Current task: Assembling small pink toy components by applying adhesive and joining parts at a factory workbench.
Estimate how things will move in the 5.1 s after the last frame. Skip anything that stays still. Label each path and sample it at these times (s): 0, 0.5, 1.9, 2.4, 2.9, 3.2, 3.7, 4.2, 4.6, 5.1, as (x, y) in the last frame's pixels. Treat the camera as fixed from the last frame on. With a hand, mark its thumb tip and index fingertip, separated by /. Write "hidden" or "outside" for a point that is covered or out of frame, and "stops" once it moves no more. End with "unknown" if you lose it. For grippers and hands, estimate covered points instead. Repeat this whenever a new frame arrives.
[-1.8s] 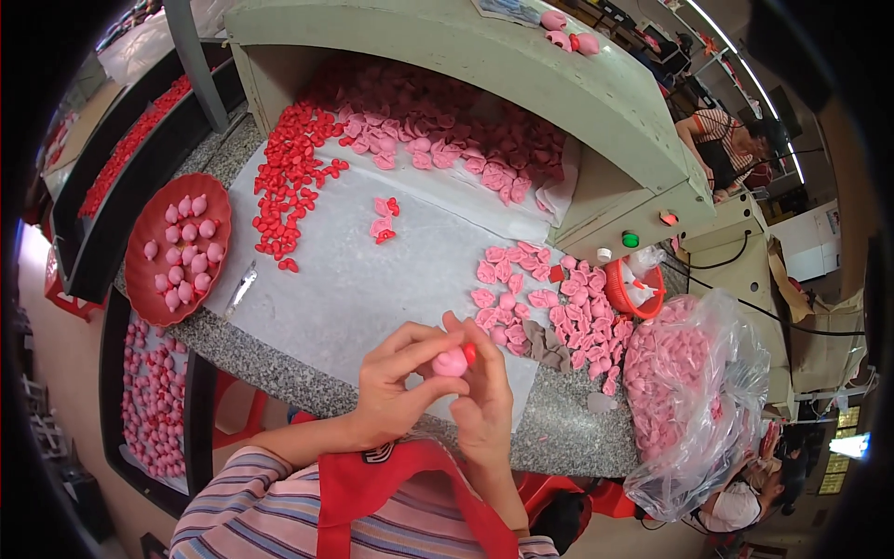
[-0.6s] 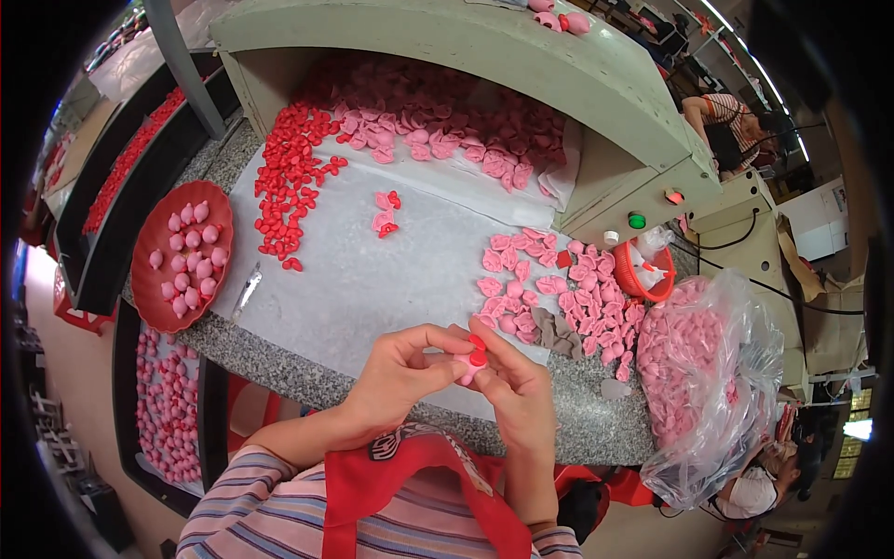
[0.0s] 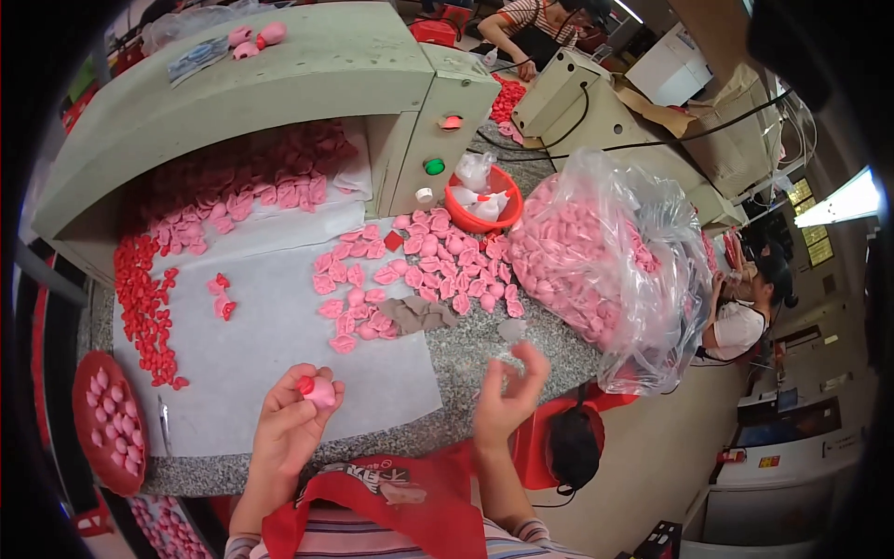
pink toy figure with red collar: (319, 391) (349, 389) (314, 398) stops
translucent glue bottle: (513, 331) (524, 332) (378, 464) (374, 460) (370, 459) (364, 454) (359, 454) (354, 453) (350, 454) (344, 457)
left hand: (312, 405)/(312, 364) (366, 407)/(340, 369) (332, 398)/(302, 379) stops
right hand: (486, 360)/(516, 340) (509, 331)/(523, 325) (380, 462)/(387, 432) (380, 457)/(389, 428) (375, 457)/(385, 428) (382, 456)/(387, 424) stops

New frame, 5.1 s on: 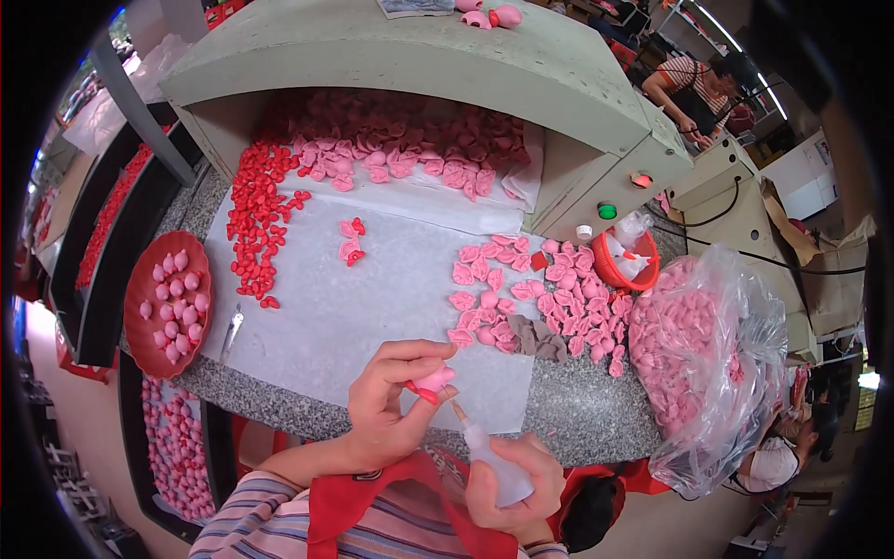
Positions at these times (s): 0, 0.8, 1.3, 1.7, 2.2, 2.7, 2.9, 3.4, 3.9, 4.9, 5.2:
pink toy figure with red collar: (433, 382) (434, 382) (431, 380) (431, 380) (435, 380) (433, 379) (431, 376) (462, 378) (470, 399) (438, 373) (451, 377)
translucent glue bottle: (499, 467) (500, 468) (496, 468) (497, 466) (501, 468) (499, 468) (536, 447) (611, 391) stops
grey cloth rag: (538, 338) (538, 338) (538, 338) (538, 338) (538, 338) (538, 338) (538, 338) (538, 338) (531, 335) (512, 389) (575, 376)
left hand: (445, 391)/(433, 362) (446, 391)/(434, 362) (444, 389)/(431, 360) (443, 389)/(430, 360) (447, 390)/(435, 361) (446, 389)/(433, 360) (445, 387)/(434, 353) (455, 392)/(469, 351) (442, 393)/(486, 380) (412, 368)/(446, 351) (431, 384)/(455, 349)
right hand: (479, 464)/(498, 440) (481, 462)/(499, 440) (478, 462)/(493, 440) (478, 462)/(496, 438) (481, 463)/(502, 441) (478, 463)/(497, 440) (525, 445)/(544, 411) (602, 389)/(614, 386) (529, 345)/(539, 337) (511, 398)/(521, 395) (578, 378)/(592, 374)

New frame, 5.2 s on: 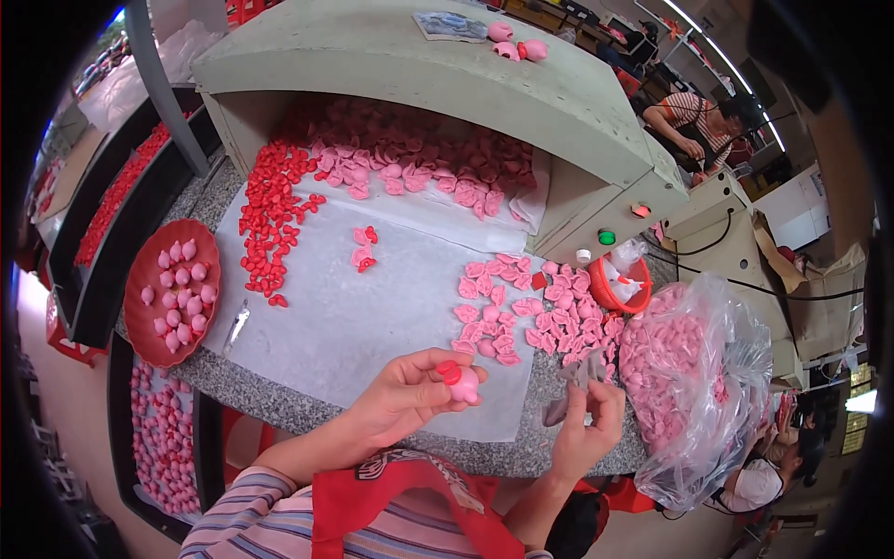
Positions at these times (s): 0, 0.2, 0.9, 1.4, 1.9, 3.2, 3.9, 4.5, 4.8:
pink toy figure with red collar: (461, 382) (464, 384) (463, 403) (466, 420) (454, 424) (421, 316) (436, 334) (423, 330) (423, 332)
grey cloth rag: (573, 387) (559, 398) (520, 392) (530, 409) stops
left hand: (443, 387)/(466, 355) (451, 395)/(467, 356) (457, 412)/(464, 381) (468, 440)/(481, 400) (460, 439)/(465, 411) (431, 327)/(429, 303) (444, 341)/(443, 314) (434, 340)/(433, 316) (435, 338)/(438, 318)
right hand: (575, 389)/(588, 386) (557, 400)/(575, 388) (529, 375)/(537, 364) (429, 456)/(483, 351) (405, 439)/(441, 378) (547, 285)/(551, 278) (451, 322)/(455, 318) (440, 319)/(444, 315) (439, 321)/(442, 319)

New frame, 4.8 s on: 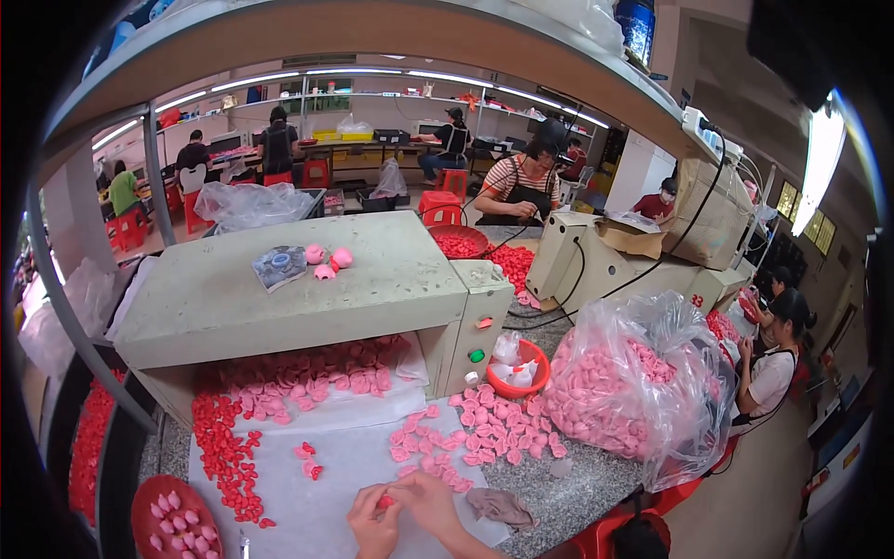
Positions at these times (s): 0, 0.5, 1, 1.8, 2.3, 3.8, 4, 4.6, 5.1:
pink toy figure with red collar: (386, 500) (386, 499) (386, 502) (396, 495) (407, 493) (408, 499) (406, 494) (390, 502) (396, 499)
left hand: (398, 500)/(390, 485) (397, 499)/(388, 483) (394, 502)/(386, 490) (405, 499)/(394, 482) (415, 502)/(406, 482) (420, 505)/(405, 483) (416, 506)/(401, 478) (389, 513)/(395, 486) (411, 504)/(395, 478)
right hand: (391, 487)/(393, 485) (390, 481)/(393, 477) (390, 489)/(395, 486) (417, 474)/(417, 468) (412, 478)/(414, 475) (409, 478)/(412, 473) (416, 476)/(419, 470) (420, 487)/(422, 475) (405, 490)/(410, 482)

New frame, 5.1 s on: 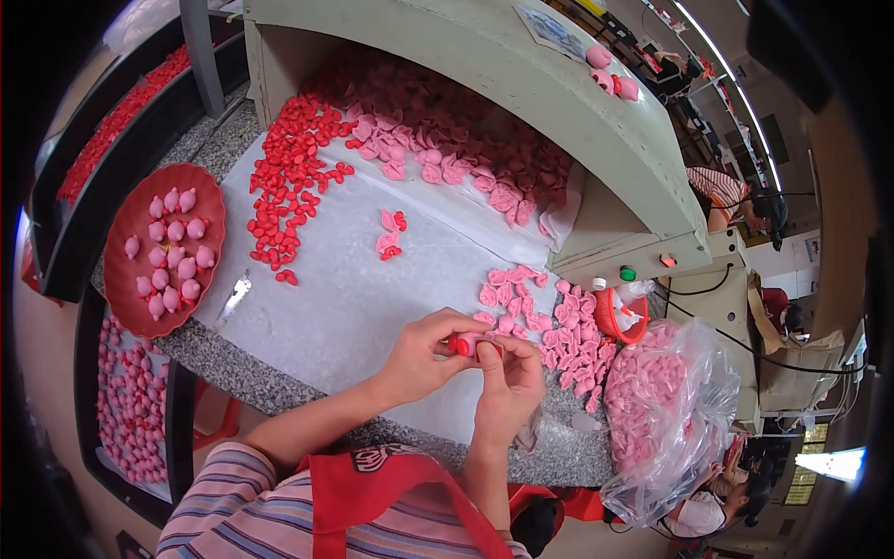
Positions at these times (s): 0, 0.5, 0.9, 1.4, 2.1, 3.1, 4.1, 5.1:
small dark red square pad: (493, 349) hidden hidden hidden hidden (515, 356) (480, 351) (473, 337)
left hand: (474, 361)/(486, 325) (472, 349)/(472, 324) (469, 352)/(470, 329) (466, 353)/(468, 331) (470, 358)/(473, 334) (482, 364)/(476, 332) (471, 357)/(475, 329) (467, 348)/(466, 322)
right hand: (486, 345)/(497, 341) (476, 347)/(484, 351) (478, 339)/(487, 345) (481, 338)/(488, 345) (482, 343)/(487, 350) (526, 349)/(532, 349) (482, 341)/(493, 341) (467, 337)/(472, 341)

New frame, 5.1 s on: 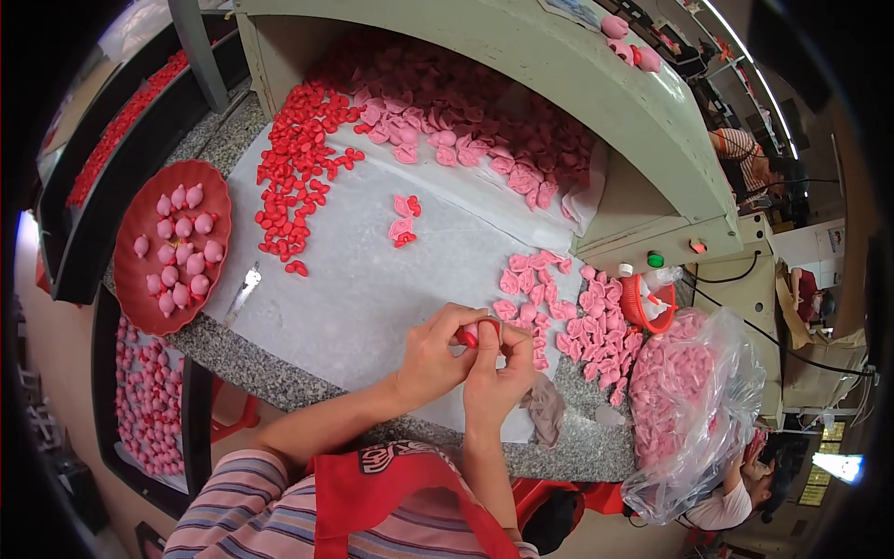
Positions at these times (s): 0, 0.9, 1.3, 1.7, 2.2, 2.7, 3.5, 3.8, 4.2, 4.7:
pink toy figure with red collar: (469, 334) (480, 331) (477, 326) (470, 327) (470, 331) (472, 334) (475, 337) (486, 341) (484, 336) (492, 355)
small dark red square pad: (490, 327) (520, 316) (513, 337) (483, 332) (487, 333) (487, 337) (532, 322) (546, 317) (511, 342) (545, 331)
left hand: (485, 339)/(483, 311) (493, 341)/(488, 312) (485, 336)/(482, 304) (482, 334)/(478, 306) (482, 337)/(483, 309) (482, 337)/(483, 309) (487, 339)/(488, 316) (500, 353)/(496, 322) (494, 346)/(490, 316) (502, 363)/(501, 332)
right hand: (485, 327)/(490, 331) (514, 317)/(515, 315) (510, 341)/(523, 327) (485, 328)/(494, 329) (492, 330)/(500, 333) (493, 335)/(500, 336) (492, 341)/(497, 344) (549, 316)/(552, 314) (518, 341)/(525, 333) (558, 324)/(552, 324)

